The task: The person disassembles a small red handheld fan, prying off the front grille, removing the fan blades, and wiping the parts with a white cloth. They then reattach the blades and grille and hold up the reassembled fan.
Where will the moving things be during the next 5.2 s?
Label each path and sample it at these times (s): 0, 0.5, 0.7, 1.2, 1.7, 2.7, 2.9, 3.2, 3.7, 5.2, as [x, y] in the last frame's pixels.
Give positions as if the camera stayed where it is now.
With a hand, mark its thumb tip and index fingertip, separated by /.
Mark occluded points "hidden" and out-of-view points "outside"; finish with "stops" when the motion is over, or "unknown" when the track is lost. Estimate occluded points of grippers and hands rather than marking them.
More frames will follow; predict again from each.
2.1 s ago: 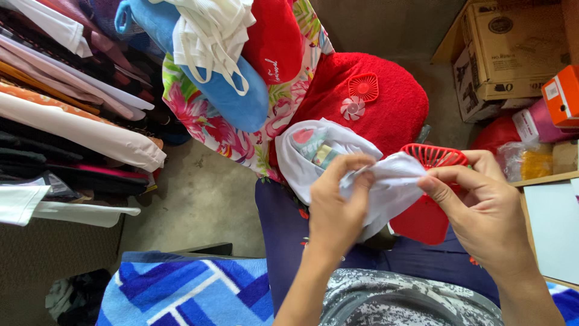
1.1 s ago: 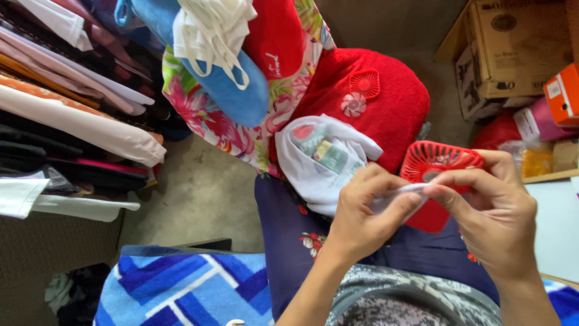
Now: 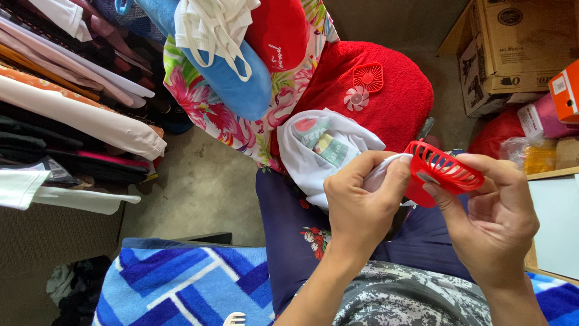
left hand: [404, 158]/[401, 159] [408, 169]/[403, 175] [407, 174]/[399, 178] [385, 154]/[385, 167] [411, 167]/[402, 176] [412, 170]/[404, 180] [408, 169]/[403, 177] [409, 168]/[398, 178] [402, 164]/[394, 178] [390, 158]/[385, 174]
right hand: [430, 190]/[466, 160] [430, 196]/[454, 169] [429, 197]/[449, 169] [440, 198]/[462, 163] [435, 192]/[459, 156] [440, 193]/[461, 158] [439, 193]/[462, 157] [438, 198]/[457, 161] [434, 193]/[451, 157] [449, 190]/[472, 151]

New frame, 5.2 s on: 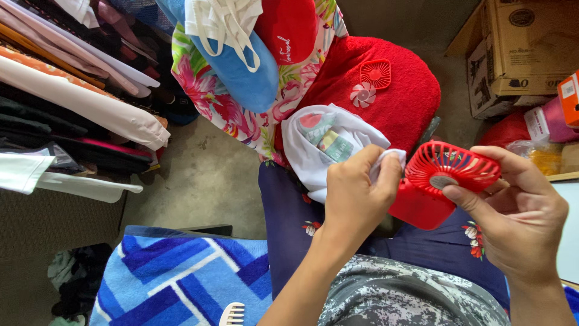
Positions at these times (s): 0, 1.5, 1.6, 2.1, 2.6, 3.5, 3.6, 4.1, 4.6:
red handheld fan body: [438, 183] [430, 166] [430, 167] [427, 166] stops
left hand: [394, 155]/[388, 171] [414, 163]/[399, 182] [413, 163]/[398, 181] [416, 166]/[403, 185] [407, 161]/[394, 180] [411, 159]/[402, 176] [407, 158]/[403, 171] [405, 153]/[402, 168] [402, 156]/[400, 167]
right hand: [451, 189]/[477, 152] [439, 196]/[482, 172] [438, 195]/[479, 176] [438, 193]/[477, 174] [438, 193]/[478, 170] [443, 186]/[481, 174] [438, 190]/[475, 175] stops

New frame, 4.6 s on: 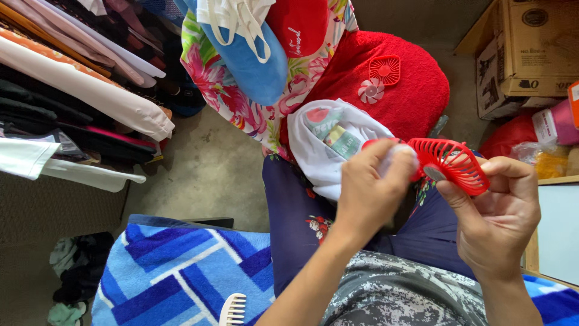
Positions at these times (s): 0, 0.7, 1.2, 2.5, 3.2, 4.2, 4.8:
red handheld fan body: [434, 161] [438, 163] [439, 172] [436, 168] [440, 163] [454, 153] [457, 150]
white cloth with printed patch: [333, 145] [334, 146] [337, 148] [342, 155] stops
left hand: [411, 153]/[407, 163] [402, 142]/[396, 150] [419, 182]/[399, 178] [405, 164]/[408, 159] [426, 167]/[416, 163] [437, 174]/[431, 177] [432, 168]/[426, 173]
right hand: [444, 186]/[484, 171] [456, 179]/[486, 163] [491, 147]/[481, 134] [477, 149]/[419, 146] [467, 165]/[418, 147] [475, 168]/[446, 139] [487, 165]/[431, 146]

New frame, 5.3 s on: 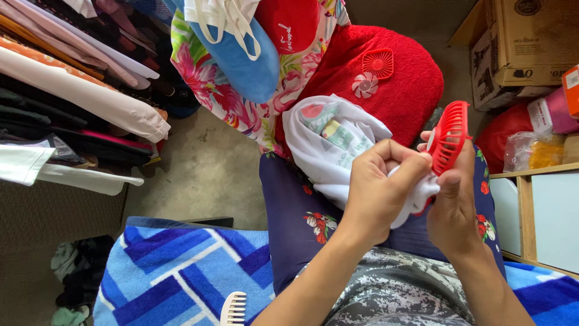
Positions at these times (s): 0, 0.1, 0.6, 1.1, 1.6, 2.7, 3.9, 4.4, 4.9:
red handheld fan body: [445, 150] [442, 157] [452, 146] [449, 154] [453, 149] [443, 159] [434, 164] [429, 170] [438, 168]
left hand: [423, 154]/[420, 161] [421, 151]/[419, 159] [428, 164]/[423, 168] [421, 157]/[418, 161] [421, 167]/[418, 167] [432, 175]/[436, 159] [430, 172]/[427, 163] [417, 165]/[417, 152] [428, 175]/[430, 161]
right hand: [460, 178]/[439, 131] [458, 185]/[432, 138] [466, 184]/[441, 136] [453, 194]/[461, 122] [465, 188]/[444, 133] [469, 184]/[426, 142] [460, 183]/[419, 148] [461, 178]/[420, 148] [465, 184]/[422, 147]

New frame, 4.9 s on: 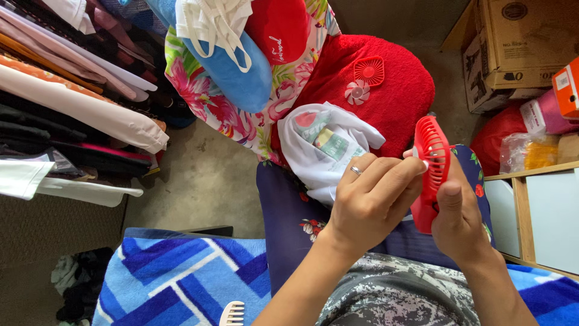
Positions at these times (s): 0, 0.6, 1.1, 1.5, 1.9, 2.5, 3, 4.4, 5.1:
red handheld fan body: [430, 172] [431, 169] [430, 173] [438, 176] [446, 182] [455, 184] [461, 191] [430, 145] [449, 150]
left hand: [419, 179]/[420, 165] [420, 174]/[420, 164] [421, 177]/[422, 163] [419, 193]/[419, 183] [432, 203]/[432, 187] [441, 207]/[446, 196] [433, 211]/[441, 199] [425, 194]/[413, 151] [363, 173]/[370, 163]
right hand: [456, 187]/[414, 152] [456, 187]/[419, 151] [458, 193]/[416, 151] [461, 213]/[428, 150] [467, 226]/[434, 156] [472, 228]/[448, 150] [454, 213]/[472, 149] [458, 150]/[441, 122] [528, 129]/[422, 115]

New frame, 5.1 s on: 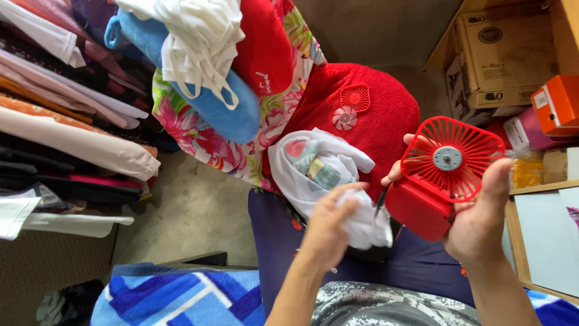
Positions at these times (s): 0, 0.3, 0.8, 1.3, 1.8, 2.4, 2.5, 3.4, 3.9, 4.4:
red handheld fan body: [438, 179] [430, 182] [429, 191] [429, 196] [422, 250] [418, 209] [419, 206] [441, 163] [418, 155] [422, 154]
white cloth with printed patch: [327, 183] [334, 182] [330, 177] [335, 183] [344, 184] [339, 179] [338, 179] [355, 193] [330, 180] [323, 181]
left hand: [356, 198]/[363, 188] [332, 168]/[335, 168] [373, 165]/[374, 163] [387, 196]/[386, 193] [423, 206]/[435, 195] [380, 199]/[383, 190] [323, 174]/[328, 174] [444, 260]/[460, 223] [385, 197]/[388, 168] [347, 189]/[349, 160]
right hand: [513, 162]/[410, 143] [492, 171]/[414, 152] [494, 185]/[416, 160] [463, 190]/[404, 186] [445, 194]/[390, 199] [464, 182]/[403, 181] [472, 170]/[401, 174] [499, 147]/[422, 138] [455, 159]/[418, 145] [456, 146]/[429, 129]

